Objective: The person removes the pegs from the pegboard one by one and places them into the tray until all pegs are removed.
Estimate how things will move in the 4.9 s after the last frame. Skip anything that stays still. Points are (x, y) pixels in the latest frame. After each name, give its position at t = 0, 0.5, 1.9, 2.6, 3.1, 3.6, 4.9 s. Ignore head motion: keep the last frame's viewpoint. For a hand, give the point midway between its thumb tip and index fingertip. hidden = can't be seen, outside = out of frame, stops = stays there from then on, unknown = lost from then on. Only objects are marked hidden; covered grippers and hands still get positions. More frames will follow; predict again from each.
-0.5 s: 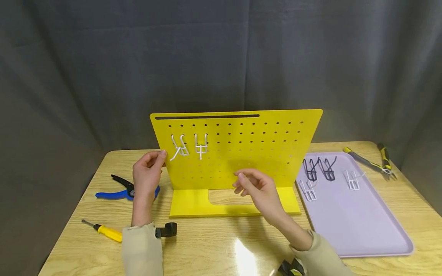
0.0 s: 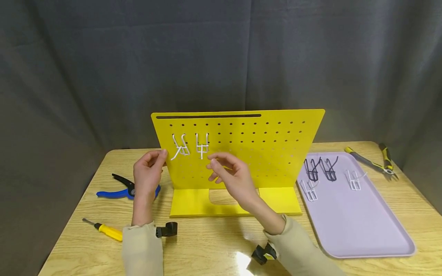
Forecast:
white wire peg hook: (202, 146) (202, 146) (203, 147) (217, 151) (234, 156) (257, 164) (329, 173)
right hand: (212, 159) (200, 157) (202, 159) (218, 161) (234, 164) (256, 172) (331, 177)

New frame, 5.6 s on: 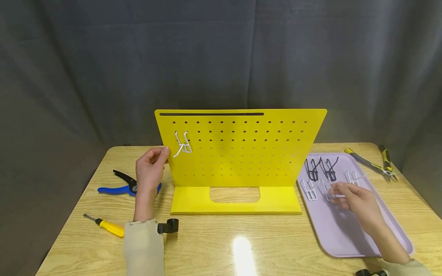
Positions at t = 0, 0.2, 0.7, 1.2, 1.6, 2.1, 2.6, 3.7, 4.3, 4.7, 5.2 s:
right hand: (329, 182) (327, 181) (324, 180) (331, 169) (319, 158) (267, 163) (231, 164) (174, 160) (176, 156) (175, 158) (188, 157)

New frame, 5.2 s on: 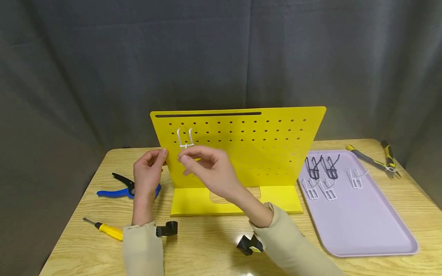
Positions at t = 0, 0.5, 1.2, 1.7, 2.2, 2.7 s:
white wire peg hook: (186, 144) (214, 150) (257, 162) (290, 169) (333, 177) (351, 196)
right hand: (185, 158) (213, 163) (258, 168) (293, 171) (335, 176) (352, 187)

